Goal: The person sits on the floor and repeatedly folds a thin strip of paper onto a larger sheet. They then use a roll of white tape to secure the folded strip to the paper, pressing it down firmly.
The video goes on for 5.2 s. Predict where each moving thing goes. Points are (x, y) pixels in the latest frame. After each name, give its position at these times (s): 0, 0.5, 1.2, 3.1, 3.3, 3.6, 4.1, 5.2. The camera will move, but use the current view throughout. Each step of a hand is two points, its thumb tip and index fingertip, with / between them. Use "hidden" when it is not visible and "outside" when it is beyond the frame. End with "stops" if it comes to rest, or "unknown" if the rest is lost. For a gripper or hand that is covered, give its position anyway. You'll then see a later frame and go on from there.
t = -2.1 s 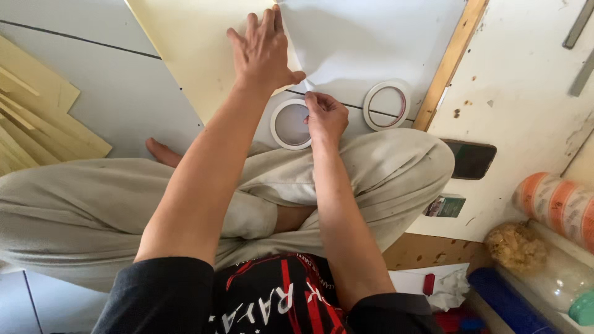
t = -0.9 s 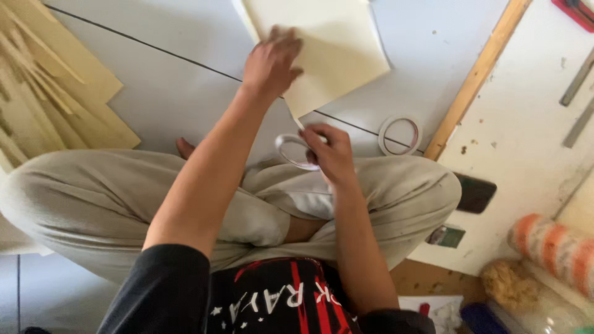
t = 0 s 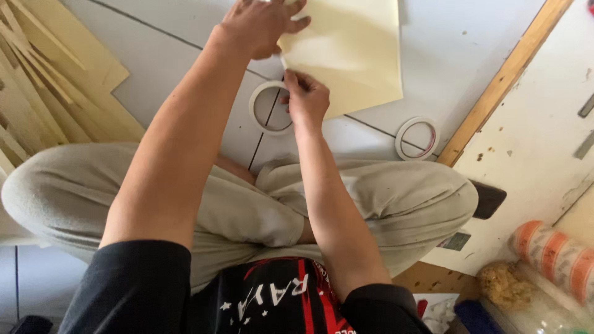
white tape roll: (273, 108) (268, 108) (268, 106) (287, 150) (287, 148) (289, 149) (287, 154) (287, 155)
cream paper sheet with folded side flaps: (339, 46) (341, 58) stops
left hand: (278, 56)/(309, 21) (271, 47)/(308, 24) (285, 61)/(307, 25) unknown
right hand: (288, 73)/(284, 79) (288, 73)/(282, 81) (288, 72)/(281, 79) (300, 122)/(300, 129) (302, 121)/(301, 130) (305, 121)/(304, 141) (304, 131)/(301, 139) (305, 132)/(304, 136)

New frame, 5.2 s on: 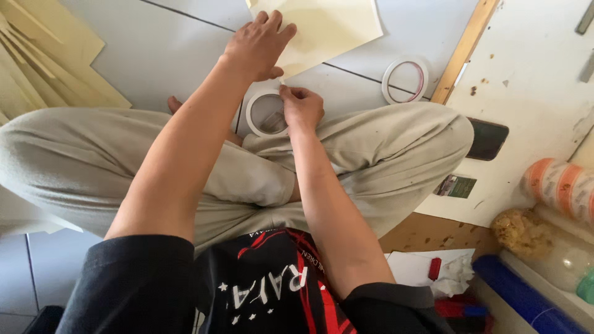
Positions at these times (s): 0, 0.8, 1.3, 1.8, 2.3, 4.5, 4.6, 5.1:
white tape roll: (269, 114) (269, 114) (332, 136) (323, 133) (324, 132) (332, 120) (332, 120) (332, 69)
cream paper sheet with folded side flaps: (320, 20) (320, 20) (320, 20) outside outside hidden hidden hidden
left hand: (277, 74)/(288, 31) (278, 80)/(287, 33) (240, 11)/outside (250, 16)/outside outside outside outside (280, 42)/outside
right hand: (283, 87)/(284, 93) (281, 87)/(283, 94) (352, 115)/(361, 111) (348, 110)/(350, 114) (349, 109)/(352, 115) (362, 109)/(356, 103) (359, 104)/(354, 100) (337, 40)/(332, 48)

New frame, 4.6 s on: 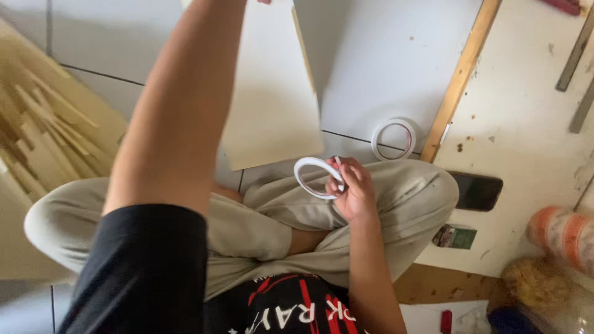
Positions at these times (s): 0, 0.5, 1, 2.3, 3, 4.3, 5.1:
white tape roll: (318, 178) (315, 136) (284, 110) (278, 106) (292, 132) (295, 148) (297, 158)
cream paper sheet with folded side flaps: (265, 79) (249, 66) (235, 68) (238, 77) stops
left hand: (263, 42)/outside (272, 110)/(272, 62) (251, 105)/(265, 66) (289, 68)/(280, 60) (296, 70)/(283, 58) (295, 69)/(280, 63) (311, 115)/(299, 93)
right hand: (343, 164)/(338, 160) (317, 112)/(314, 118) (294, 77)/(292, 79) (294, 71)/(290, 79) (304, 101)/(302, 107) (308, 120)/(306, 128) (312, 132)/(311, 137)

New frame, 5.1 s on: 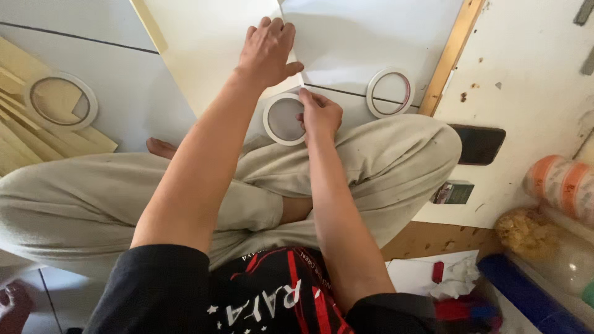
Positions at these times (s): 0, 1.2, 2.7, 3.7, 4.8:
white tape roll: (287, 120) (287, 118) (222, 83) (214, 79) (243, 115)
cream paper sheet with folded side flaps: (218, 32) (218, 32) (288, 5) (304, 17) (304, 17)
left hand: (300, 68)/(285, 41) (299, 81)/(283, 44) (202, 26)/(214, 2) (206, 32)/(216, 10) (209, 30)/(220, 8)
right hand: (302, 89)/(302, 94) (297, 93)/(293, 100) (215, 40)/(217, 48) (211, 37)/(215, 56) (245, 78)/(251, 93)

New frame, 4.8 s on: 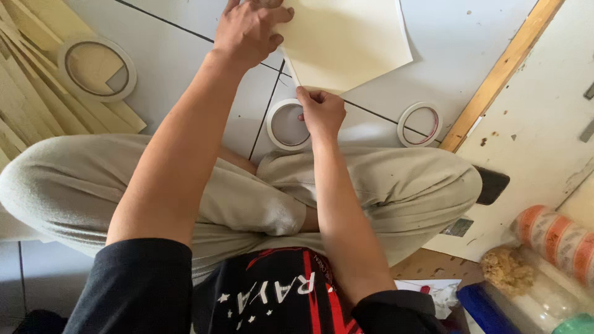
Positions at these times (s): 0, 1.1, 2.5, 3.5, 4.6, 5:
white tape roll: (290, 123) (292, 123) (294, 139) (298, 139) (292, 153) (382, 212)
left hand: (271, 34)/(288, 16) (300, 73)/(298, 59) (297, 73)/(296, 53) (301, 90)/(300, 69) (306, 104)/(299, 69) (291, 43)/(256, 27)
right hand: (300, 89)/(302, 105) (302, 89)/(303, 109) (308, 112)/(305, 120) (315, 117)/(311, 118) (291, 135)/(289, 138) (413, 197)/(412, 194)

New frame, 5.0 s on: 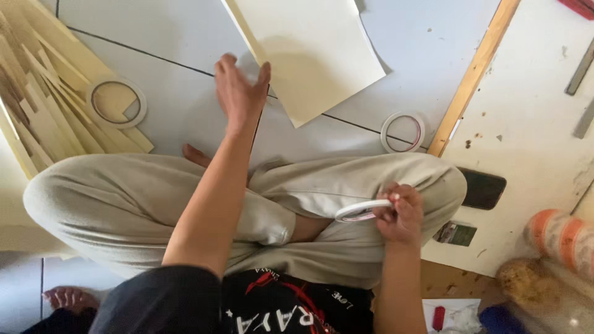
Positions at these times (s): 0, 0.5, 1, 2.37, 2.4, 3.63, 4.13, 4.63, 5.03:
white tape roll: (363, 211) (343, 188) (350, 185) (318, 304) (317, 306) (429, 156) (382, 153) (348, 129) (339, 121)
cream paper sheet with folded side flaps: (302, 46) (232, 1) outside stops
cream paper sheet with folded side flaps: hidden hidden outside outside outside (225, 86) (304, 69) (309, 48) (305, 53)
left hand: (268, 67)/(238, 56) (193, 24)/outside (14, 31)/outside (65, 201)/(58, 197) (64, 200)/(62, 198) outside (358, 61)/(379, 25) (335, 102)/(357, 72) (338, 89)/(357, 85)
right hand: (391, 195)/(389, 192) (371, 184)/(369, 180) (379, 177)/(375, 176) (359, 310)/(354, 303) (358, 312)/(353, 305) (507, 175)/(461, 98) (403, 139)/(402, 137) (367, 108)/(359, 109) (362, 97)/(357, 99)

